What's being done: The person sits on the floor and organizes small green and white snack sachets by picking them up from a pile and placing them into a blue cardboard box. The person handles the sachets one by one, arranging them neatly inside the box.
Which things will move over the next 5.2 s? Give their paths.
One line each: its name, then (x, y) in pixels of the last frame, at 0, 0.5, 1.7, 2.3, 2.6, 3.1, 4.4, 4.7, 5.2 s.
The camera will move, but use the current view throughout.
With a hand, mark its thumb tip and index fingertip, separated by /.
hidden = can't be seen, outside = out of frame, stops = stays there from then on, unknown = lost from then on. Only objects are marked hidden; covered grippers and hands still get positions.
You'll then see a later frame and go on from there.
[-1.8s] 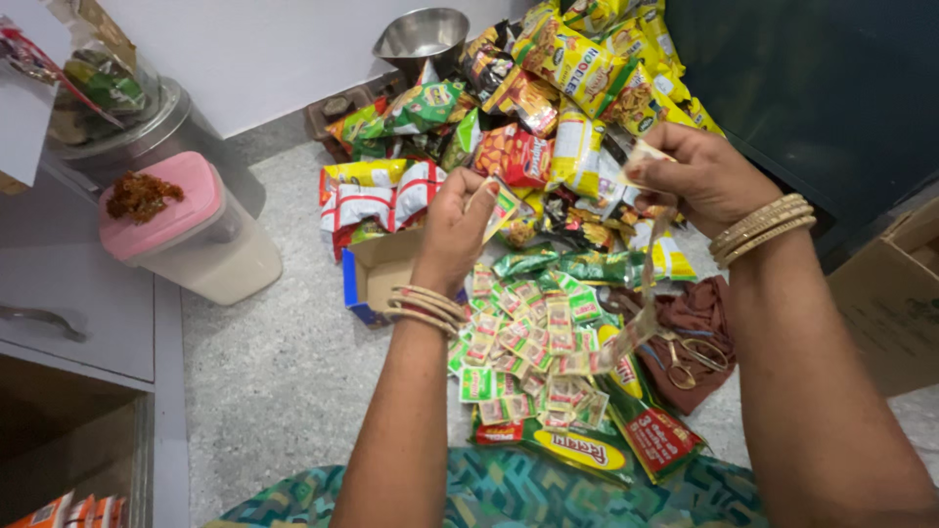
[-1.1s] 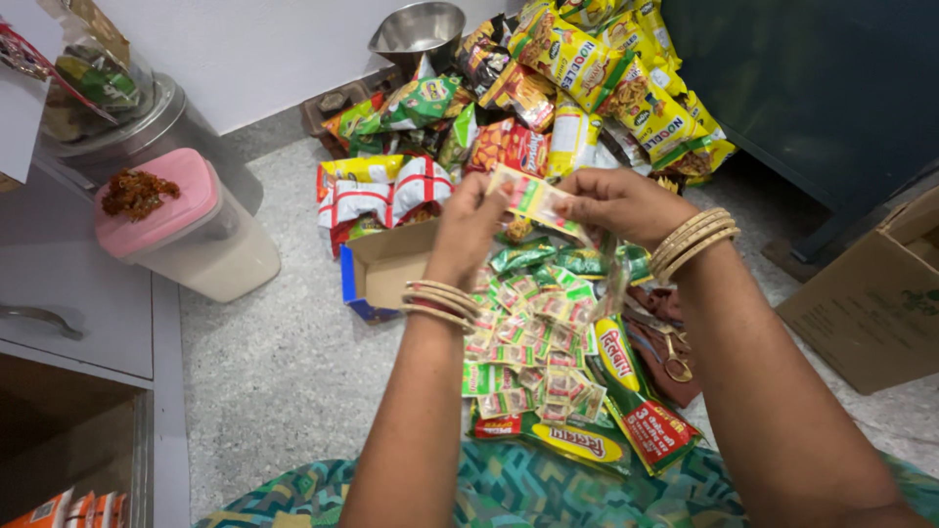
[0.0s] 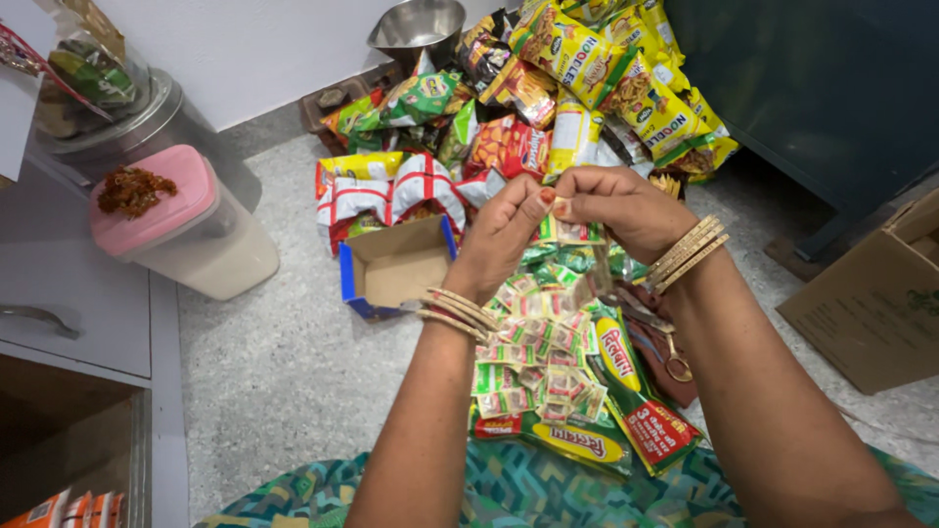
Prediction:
long strip of green and white sachets: (575, 238) (571, 233) (594, 227) (560, 212) (545, 213) (579, 248) (574, 232) (573, 228) (627, 204)
left hand: (545, 194)/(543, 216) (537, 191)/(536, 214) (533, 194)/(539, 186) (491, 183)/(495, 196) (475, 183)/(468, 177) (554, 206)/(538, 222) (535, 189)/(531, 215) (533, 189)/(527, 215) (482, 173)/(484, 193)
right hand: (562, 207)/(559, 214) (556, 212)/(555, 219) (570, 181)/(557, 189) (564, 203)/(555, 202) (562, 212)/(563, 218) (566, 223)/(563, 229) (556, 217)/(557, 219) (558, 216)/(562, 218) (607, 166)/(613, 177)

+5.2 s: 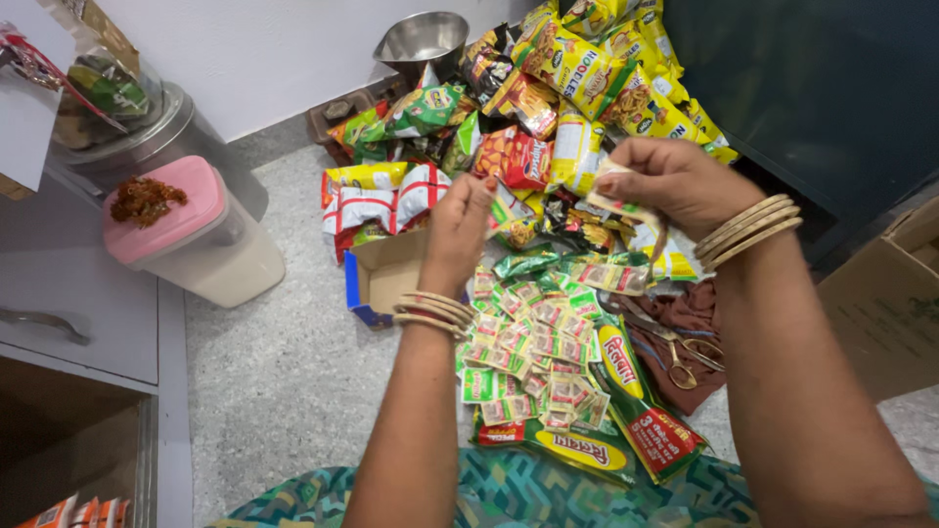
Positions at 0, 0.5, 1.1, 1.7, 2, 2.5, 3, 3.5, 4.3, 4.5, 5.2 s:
long strip of green and white sachets: (628, 217) (572, 221) (549, 235) (572, 254) (568, 256) (564, 250) (548, 240) (567, 239) (586, 222) (579, 229) (571, 239)
left hand: (486, 187)/(488, 206) (533, 195)/(544, 208) (487, 199)/(485, 189) (545, 220)/(532, 231) (548, 232)/(534, 244) (541, 219)/(543, 235) (524, 201)/(530, 216) (537, 204)/(529, 225) (526, 203)/(524, 206) (550, 210)/(548, 226) (523, 205)/(500, 169)
right hand: (607, 181)/(614, 191) (567, 203)/(560, 201) (565, 236)/(559, 237) (565, 238)/(563, 239) (564, 238)/(563, 240) (558, 224)/(561, 227) (552, 204)/(547, 204) (557, 220)/(562, 223) (584, 193)/(586, 207) (569, 202)/(566, 217) (563, 233)/(569, 240)

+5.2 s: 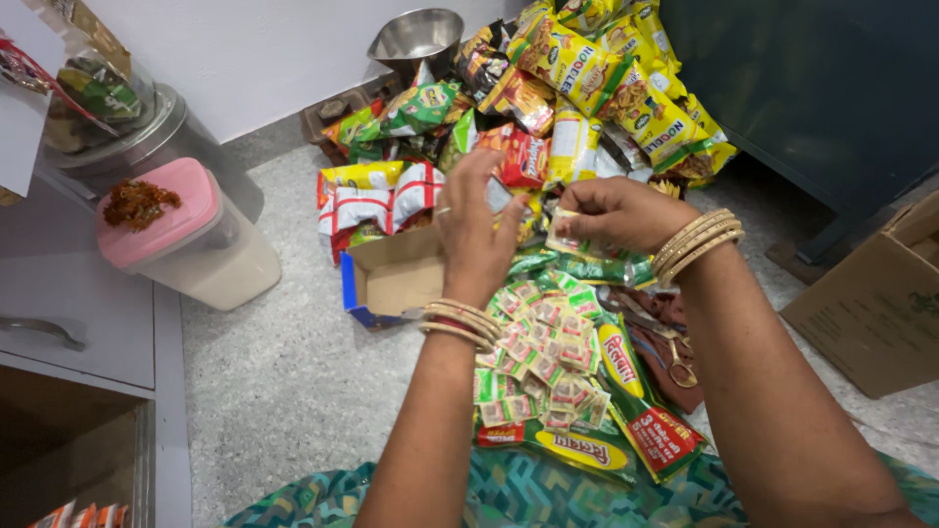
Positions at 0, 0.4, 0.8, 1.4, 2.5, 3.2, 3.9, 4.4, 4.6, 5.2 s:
long strip of green and white sachets: (569, 235) (559, 245) (559, 242) (555, 230) (565, 228) (567, 227) (633, 190) (571, 257) (557, 271) (542, 274)
short piece of green and white sachets: hidden hidden hidden hidden (531, 236) (535, 234) (468, 207) (524, 275) (527, 272) (523, 288)
left hand: (520, 200)/(497, 164) (552, 226)/(539, 232) (548, 218)/(538, 232) (531, 206)/(528, 222) (532, 211)/(520, 220) (536, 209)/(521, 217) (452, 185)/(448, 198) (517, 248)/(506, 218) (525, 255)/(511, 228) (511, 248)/(515, 237)
right hand: (561, 228)/(567, 235) (563, 244)/(573, 251) (561, 224)/(561, 235) (555, 214)/(557, 222) (559, 229)/(567, 233) (564, 226)/(567, 232) (619, 184)/(630, 192) (557, 242)/(556, 238) (540, 254)/(540, 243) (535, 253)/(535, 239)

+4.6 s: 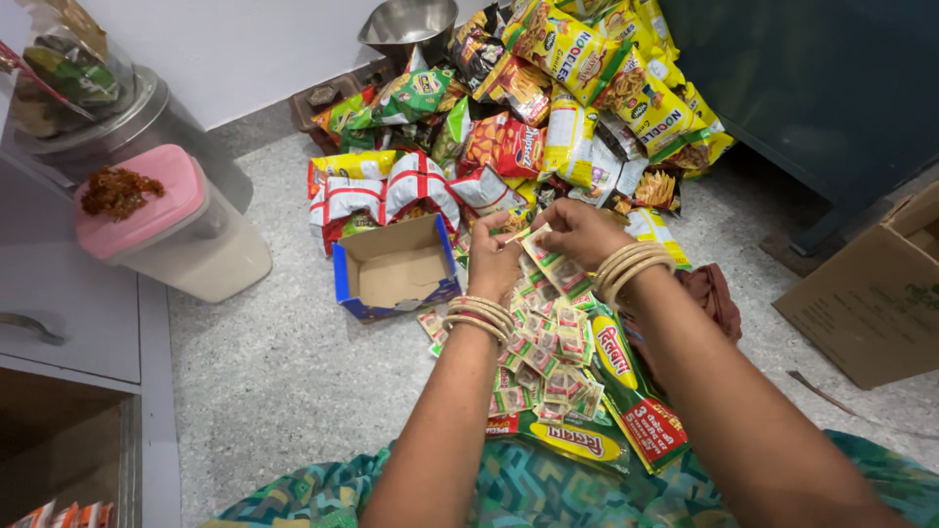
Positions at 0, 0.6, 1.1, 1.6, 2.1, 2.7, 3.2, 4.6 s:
long strip of green and white sachets: (553, 260) (538, 263) (513, 263) (511, 290) (516, 289) hidden hidden hidden
left hand: (520, 243)/(506, 216) (506, 236)/(510, 225) (511, 270)/(516, 263) (497, 297)/(492, 291) (463, 356)/(429, 353) (507, 315)/(492, 304) (471, 326)/(470, 326) (441, 254)/(439, 253)
right hand: (535, 242)/(536, 231) (530, 241)/(531, 227) (512, 238)/(522, 230) (517, 291)/(523, 269) (492, 374)/(466, 342) (533, 296)/(529, 274) (537, 332)/(519, 299) (484, 271)/(487, 265)

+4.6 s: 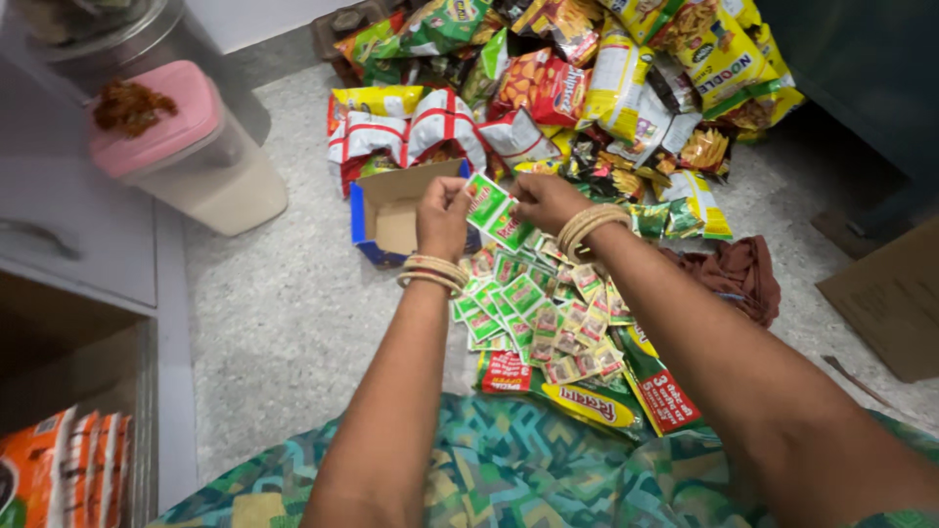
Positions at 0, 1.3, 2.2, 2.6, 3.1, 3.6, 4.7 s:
blue cardboard box: (403, 214) (413, 233) (401, 227) (411, 222) (404, 213) (404, 213) (412, 222)
pair of green sachets: (497, 211) (455, 179) (438, 189) (453, 191) (451, 209) (421, 205) (391, 208)
left hand: (471, 189)/(469, 188) (481, 238)/(481, 233) (439, 214)/(427, 191) (469, 226)/(460, 197) (452, 220)/(433, 197) (408, 212)/(398, 210) (372, 221)/(372, 206)
right hand: (513, 211)/(517, 205) (467, 179)/(473, 171) (457, 194)/(459, 188) (459, 198)/(463, 187) (463, 198)/(461, 197) (448, 199)/(447, 194) (419, 197)/(416, 182)

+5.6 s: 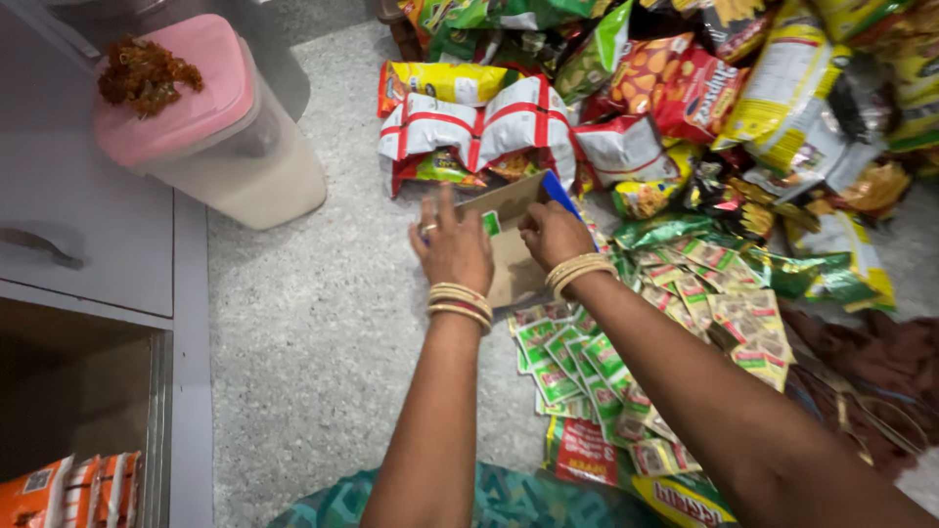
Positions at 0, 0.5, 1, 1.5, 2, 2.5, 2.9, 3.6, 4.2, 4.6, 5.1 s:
blue cardboard box: (503, 243) (508, 248) (508, 248) (508, 248) (508, 248) (501, 242) (532, 226) (575, 219) stops
pair of green sachets: hidden hidden (593, 295) (591, 290) (509, 258) (498, 259) (525, 246) (555, 215) (556, 202) (561, 204) (550, 224)
left hand: (484, 231)/(476, 217) (594, 303)/(585, 286) (604, 330)/(595, 320) (548, 281)/(547, 281) (485, 260)/(477, 261) (463, 257)/(459, 253) (481, 234)/(488, 235) (522, 219)/(520, 200) (533, 217)/(528, 214) (539, 212)/(541, 209) (592, 268)/(593, 250)
right hand: (525, 233)/(528, 226) (601, 284)/(604, 274) (612, 327)/(604, 295) (603, 297)/(596, 286) (528, 255)/(516, 232) (517, 255)/(520, 243) (563, 259)/(555, 244) (592, 218)/(578, 203) (568, 205)/(578, 190) (579, 205)/(588, 192) (602, 265)/(603, 249)

